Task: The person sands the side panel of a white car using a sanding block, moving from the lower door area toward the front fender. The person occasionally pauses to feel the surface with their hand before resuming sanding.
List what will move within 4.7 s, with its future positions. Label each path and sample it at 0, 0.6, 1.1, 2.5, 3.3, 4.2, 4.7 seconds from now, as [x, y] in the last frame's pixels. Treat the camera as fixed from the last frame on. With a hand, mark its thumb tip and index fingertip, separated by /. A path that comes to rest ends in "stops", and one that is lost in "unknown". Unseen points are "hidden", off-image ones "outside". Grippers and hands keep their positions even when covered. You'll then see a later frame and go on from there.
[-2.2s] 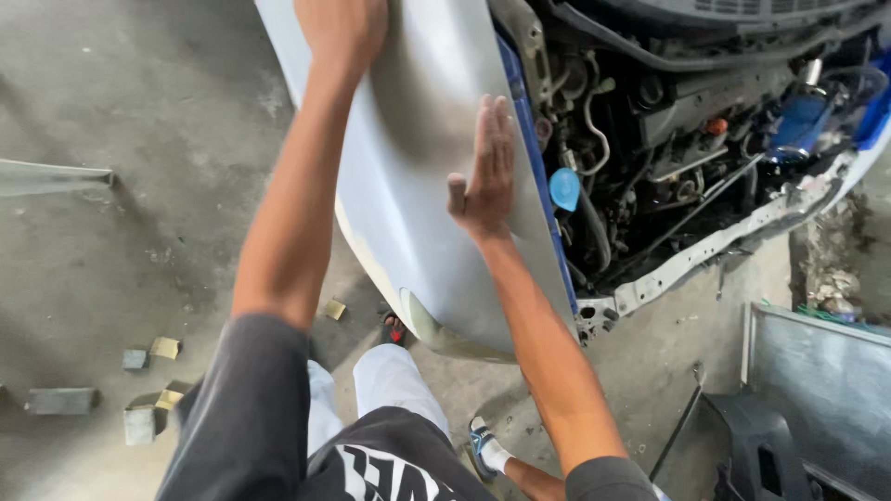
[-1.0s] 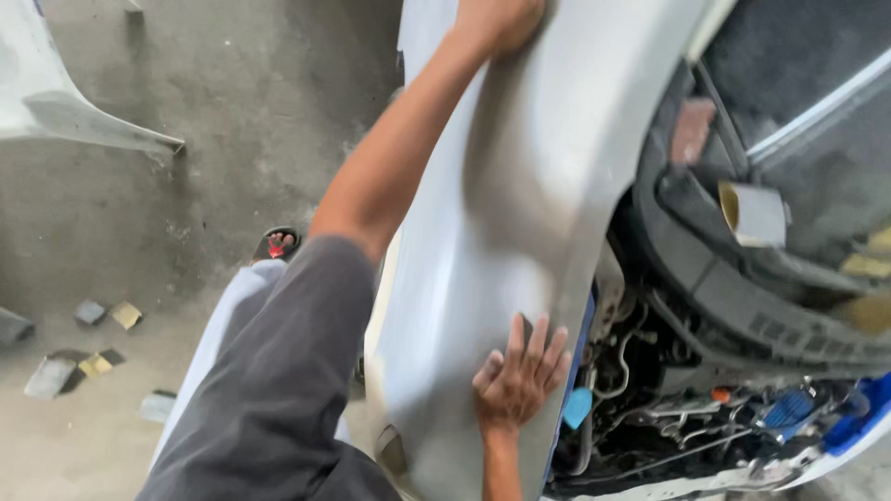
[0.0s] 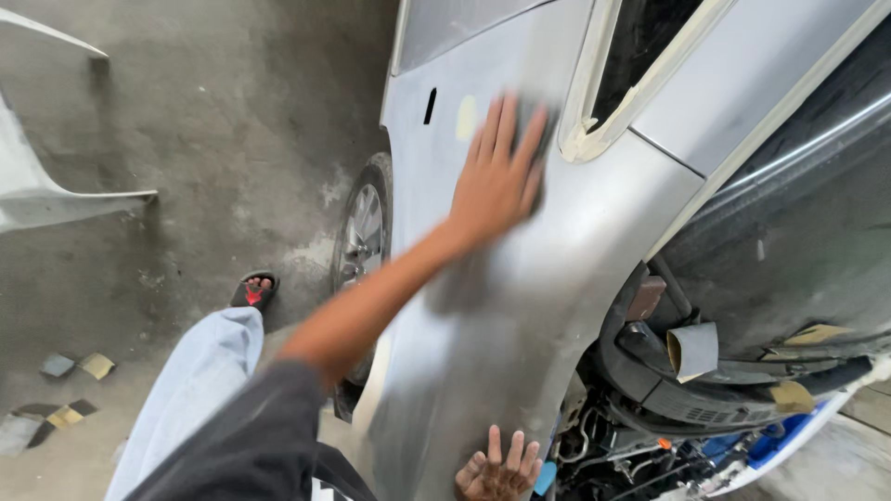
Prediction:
sanding block wrapped in gray sandpaper: [518, 150] [522, 150] hidden [525, 116] [525, 143] [513, 160] [507, 170]
left hand: [539, 155]/[544, 97] [541, 162]/[546, 100] [557, 87]/[552, 43] [549, 113]/[551, 73] [535, 152]/[538, 105] [527, 177]/[532, 131] [518, 178]/[525, 129]

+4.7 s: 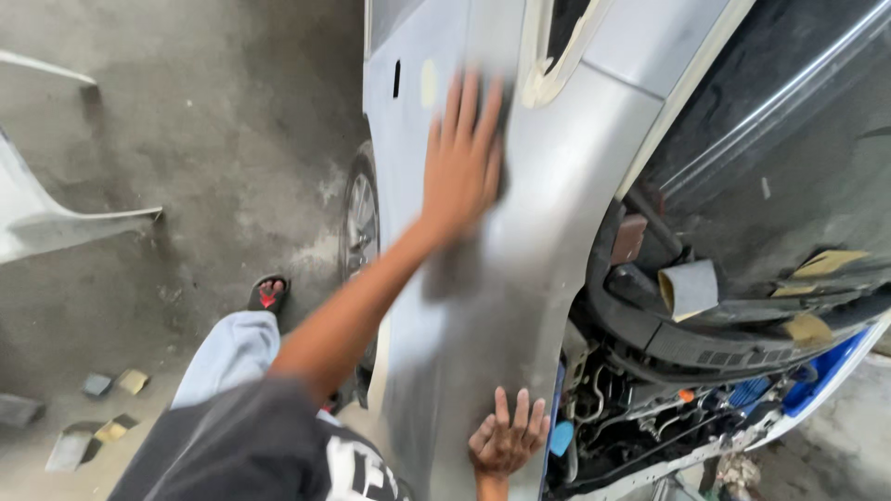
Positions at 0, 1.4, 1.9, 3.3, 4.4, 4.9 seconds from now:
sanding block wrapped in gray sandpaper: [482, 134] [539, 146] [562, 159] [509, 253] [469, 354] [506, 255]
left hand: [494, 140]/[493, 88] [545, 174]/[550, 129] [578, 182]/[589, 125] [510, 269]/[532, 217] [476, 320]/[460, 328] [513, 266]/[502, 215]
right hand: [494, 415]/[501, 389] [491, 408]/[495, 383] [491, 407]/[495, 381] [493, 381]/[499, 358] [475, 374]/[493, 347] [498, 335]/[543, 322]

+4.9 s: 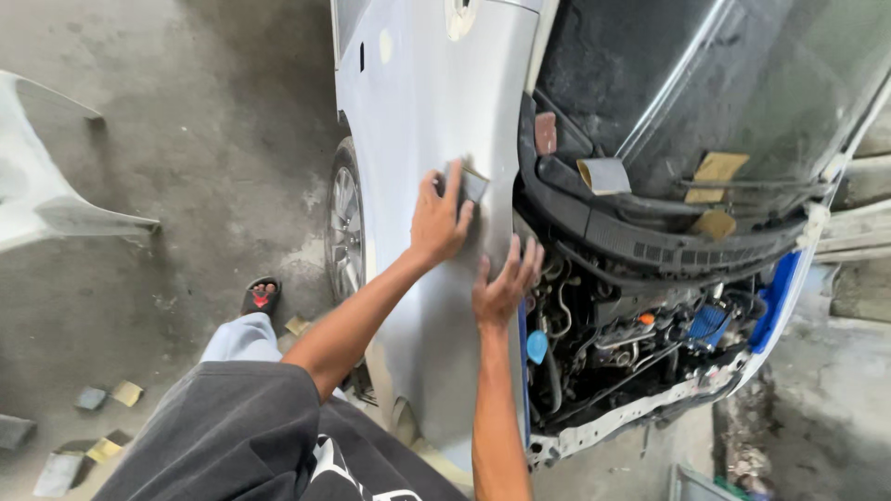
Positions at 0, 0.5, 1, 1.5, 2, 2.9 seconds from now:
sanding block wrapped in gray sandpaper: [464, 192] [476, 72] [478, 90] [489, 42] [485, 114] [497, 52]
left hand: [471, 202]/[456, 157] [510, 73]/[489, 43] [506, 90]/[494, 49] [512, 95]/[500, 49] [506, 110]/[500, 67] [511, 83]/[505, 52]
right hand: [466, 257]/[500, 235] [465, 276]/[491, 257] stops

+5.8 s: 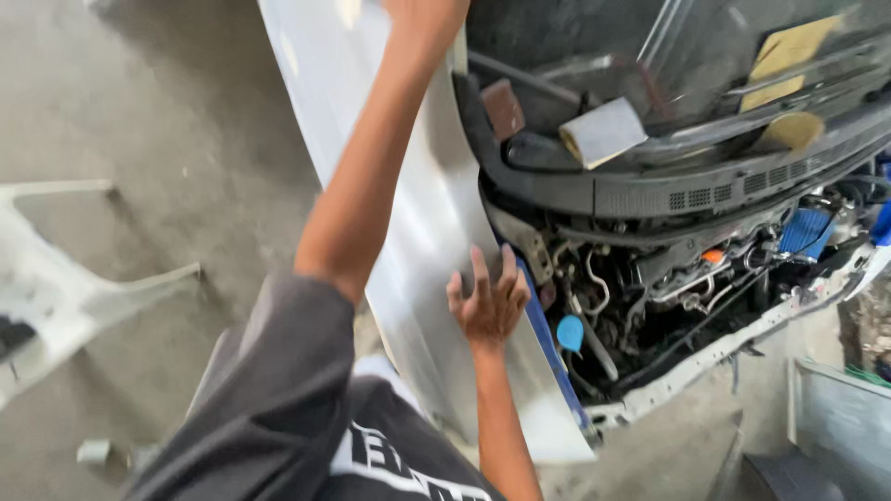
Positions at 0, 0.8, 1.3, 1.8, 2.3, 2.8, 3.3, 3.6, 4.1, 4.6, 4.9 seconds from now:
sanding block wrapped in gray sandpaper: hidden [462, 190] [469, 232] [479, 202] [482, 190] [496, 87] [505, 94] [501, 87] [500, 134] [480, 224] [487, 156]
left hand: [452, 8]/outside [487, 206]/[472, 160] [478, 224]/[455, 182] [401, 151]/[400, 107] [363, 112]/[356, 67] [380, 140]/[377, 96] [384, 138]/[379, 94] [383, 137]/[378, 93] [375, 128]/[372, 85] [377, 126]/[373, 82] [381, 122]/[375, 79]
right hand: [458, 267]/[477, 245] [483, 270]/[500, 253] [458, 257]/[486, 224] [441, 213]/[459, 168] [453, 185]/[464, 133] [468, 121]/[485, 68] [472, 152]/[493, 104] [471, 142]/[490, 93] [472, 158]/[494, 112] [462, 199]/[475, 158] [463, 167]/[480, 123]

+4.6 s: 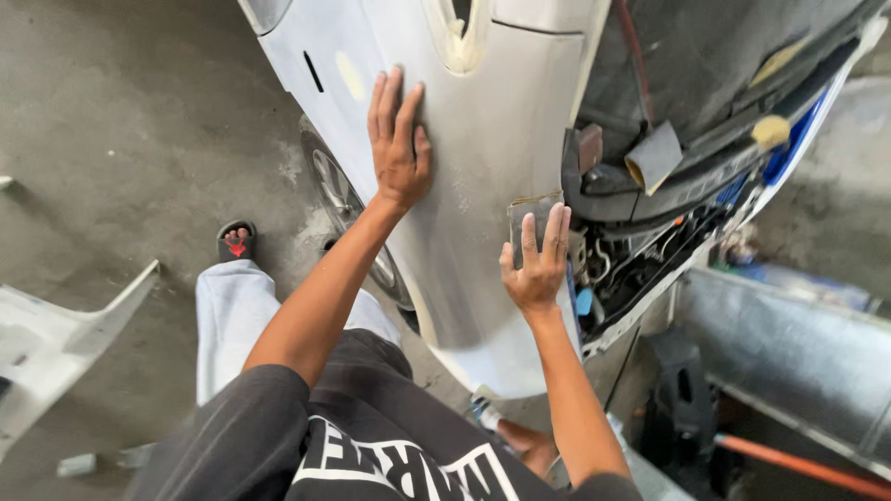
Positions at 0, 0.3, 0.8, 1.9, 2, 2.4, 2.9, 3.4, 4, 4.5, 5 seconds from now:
sanding block wrapped in gray sandpaper: [535, 234] [541, 170] [521, 227] [496, 179] [508, 159] outside [540, 66] [506, 131] [490, 147] [476, 160] outside
left hand: [414, 129]/[417, 86] [417, 124]/[418, 82] [416, 128]/[422, 85] [453, 135]/[437, 83] [456, 137]/[437, 84] [437, 169]/[419, 115] [438, 213]/[410, 166] [447, 229]/[414, 182] [451, 248]/[423, 198] [469, 258]/[438, 207] [477, 266]/[448, 211]
right hand: [512, 208]/[530, 171] [514, 178]/[536, 139] [502, 201]/[511, 166] [496, 154]/[470, 137] [504, 138]/[477, 123] [531, 64]/[519, 35] unknown

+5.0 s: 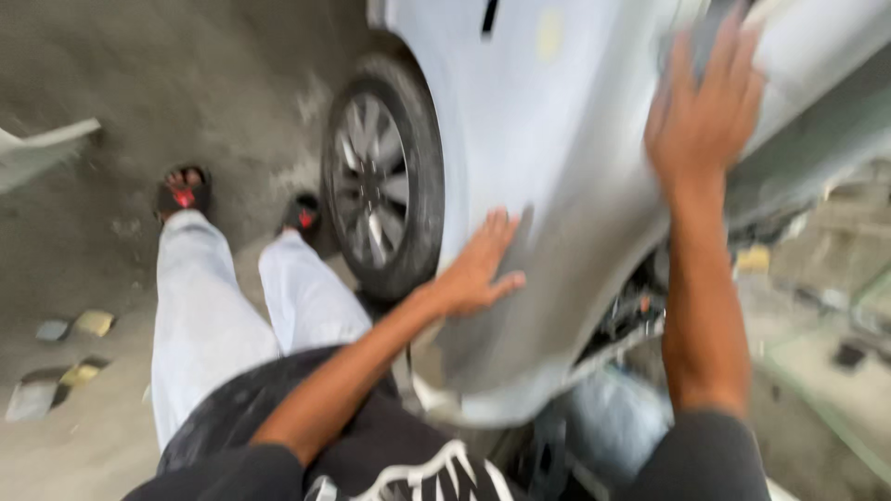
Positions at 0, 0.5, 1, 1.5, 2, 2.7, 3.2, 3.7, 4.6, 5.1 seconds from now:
sanding block wrapped in gray sandpaper: [710, 58] [629, 147] [592, 211] [602, 132] [599, 108] [612, 129] [631, 181] [611, 134] [614, 124] [596, 208]
left hand: [516, 278]/[507, 215] [519, 272]/[508, 211] [502, 268]/[490, 205] [523, 229]/[522, 169] [614, 141]/[594, 97] [601, 187]/[631, 134] [633, 205]/[665, 153] [570, 189]/[627, 120] [582, 176]/[609, 129] [621, 208]/[629, 152]
right hand: [636, 139]/[642, 102] [626, 160]/[623, 135] [594, 193]/[581, 155] [576, 147]/[603, 114] [583, 276]/[612, 264] [552, 312]/[584, 307] stops

